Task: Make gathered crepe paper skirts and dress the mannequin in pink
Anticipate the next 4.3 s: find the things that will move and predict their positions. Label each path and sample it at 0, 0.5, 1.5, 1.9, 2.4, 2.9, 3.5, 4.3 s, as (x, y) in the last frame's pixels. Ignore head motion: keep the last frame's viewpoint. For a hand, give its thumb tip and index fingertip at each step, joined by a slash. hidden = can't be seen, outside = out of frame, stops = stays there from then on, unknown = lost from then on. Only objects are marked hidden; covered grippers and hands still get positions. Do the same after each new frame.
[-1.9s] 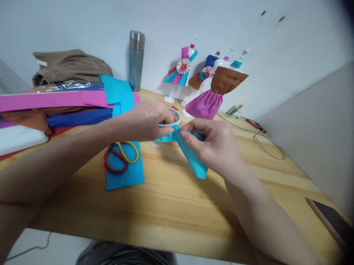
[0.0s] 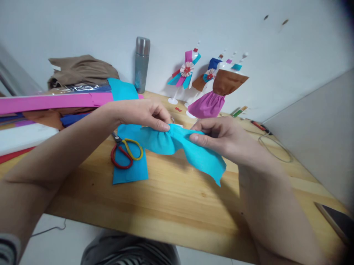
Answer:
gathered turquoise crepe paper strip: (177, 140) (173, 125) (171, 131) (168, 131) (176, 136) (174, 160) (178, 160) (186, 139)
white tape roll: (174, 122) hidden hidden hidden (177, 112) (180, 128) (179, 131) (170, 118)
left hand: (169, 132)/(165, 136) (171, 111)/(163, 120) (177, 119)/(172, 126) (174, 121)/(166, 125) (169, 130)/(164, 130) (160, 143)/(163, 148) (159, 142)/(160, 147) (160, 130)/(155, 130)
right hand: (184, 140)/(192, 144) (200, 123)/(199, 109) (191, 129)/(177, 115) (186, 147)/(174, 145) (198, 112)/(178, 114) (203, 102)/(176, 113) (193, 138)/(191, 142) (193, 130)/(204, 139)

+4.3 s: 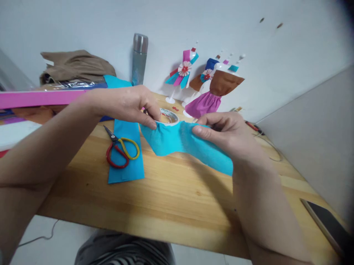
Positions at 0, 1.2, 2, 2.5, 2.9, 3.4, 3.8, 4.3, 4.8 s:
gathered turquoise crepe paper strip: (183, 138) (185, 138) (184, 136) (179, 135) (175, 135) (182, 135) (181, 136) (177, 136) (175, 140)
left hand: (157, 129)/(152, 129) (163, 127)/(159, 127) (162, 125)/(157, 125) (165, 128)/(161, 127) (167, 129)/(163, 132) (167, 128)/(163, 131) (167, 126)/(161, 130) (166, 126)/(164, 128) (167, 128)/(164, 130)
right hand: (189, 130)/(200, 139) (189, 134)/(197, 142) (189, 140)/(199, 146) (193, 144)/(189, 142) (186, 128)/(195, 135) (187, 130)/(186, 135) (184, 140)/(182, 139) (186, 137)/(180, 136) (175, 134)/(180, 138)

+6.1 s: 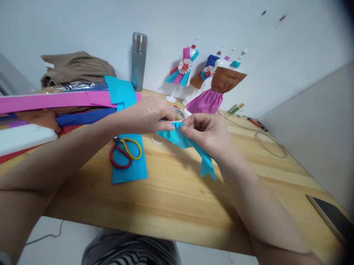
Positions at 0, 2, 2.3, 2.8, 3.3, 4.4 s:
right hand: (177, 130)/(183, 131) (181, 126)/(191, 136) (179, 127)/(185, 135) (178, 128)/(189, 137) (175, 128)/(185, 135) (185, 130)/(198, 136)

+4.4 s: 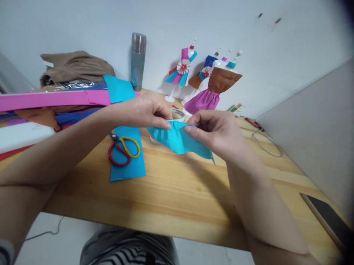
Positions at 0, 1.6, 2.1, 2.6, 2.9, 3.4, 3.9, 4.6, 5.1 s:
gathered turquoise crepe paper strip: (180, 139) (181, 141) (181, 140) (181, 146) (178, 147) (177, 146) (171, 141) (175, 131) (179, 131)
white tape roll: (176, 114) hidden hidden (179, 117) (175, 123) (178, 123) (177, 118) (175, 112) (177, 112)
right hand: (182, 128)/(194, 134) (182, 127)/(185, 132) (182, 125)/(190, 127) (181, 130)/(182, 132) (179, 132)/(182, 133) (174, 131)/(177, 131) (174, 130)/(170, 121) (187, 122)/(185, 125) (185, 121)/(187, 125)

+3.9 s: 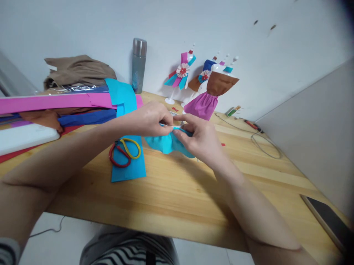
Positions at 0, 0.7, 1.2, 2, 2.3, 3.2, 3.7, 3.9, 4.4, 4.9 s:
gathered turquoise crepe paper strip: (171, 143) (175, 133) (179, 133) (176, 135) (178, 133) (178, 137) (178, 137) (179, 138) (180, 139) (181, 142)
white tape roll: (177, 120) (175, 114) (177, 115) (177, 114) (177, 113) (178, 117) (179, 117) (179, 118) (180, 120) (180, 123)
right hand: (174, 131)/(170, 123) (186, 124)/(184, 127) (185, 123)/(187, 127) (178, 128)/(178, 134) (180, 129)/(183, 135) (180, 128)/(185, 134) (181, 127)/(190, 134) (181, 128)/(193, 133) (181, 130)/(192, 133) (183, 132)/(193, 137)

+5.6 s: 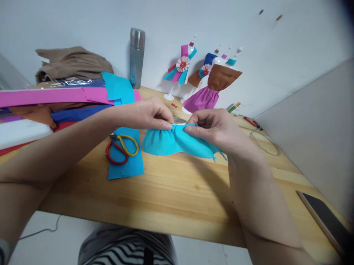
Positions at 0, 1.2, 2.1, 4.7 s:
right hand: (183, 130)/(194, 134) (179, 130)/(190, 134) (181, 129)/(192, 135) (178, 133)/(180, 131)

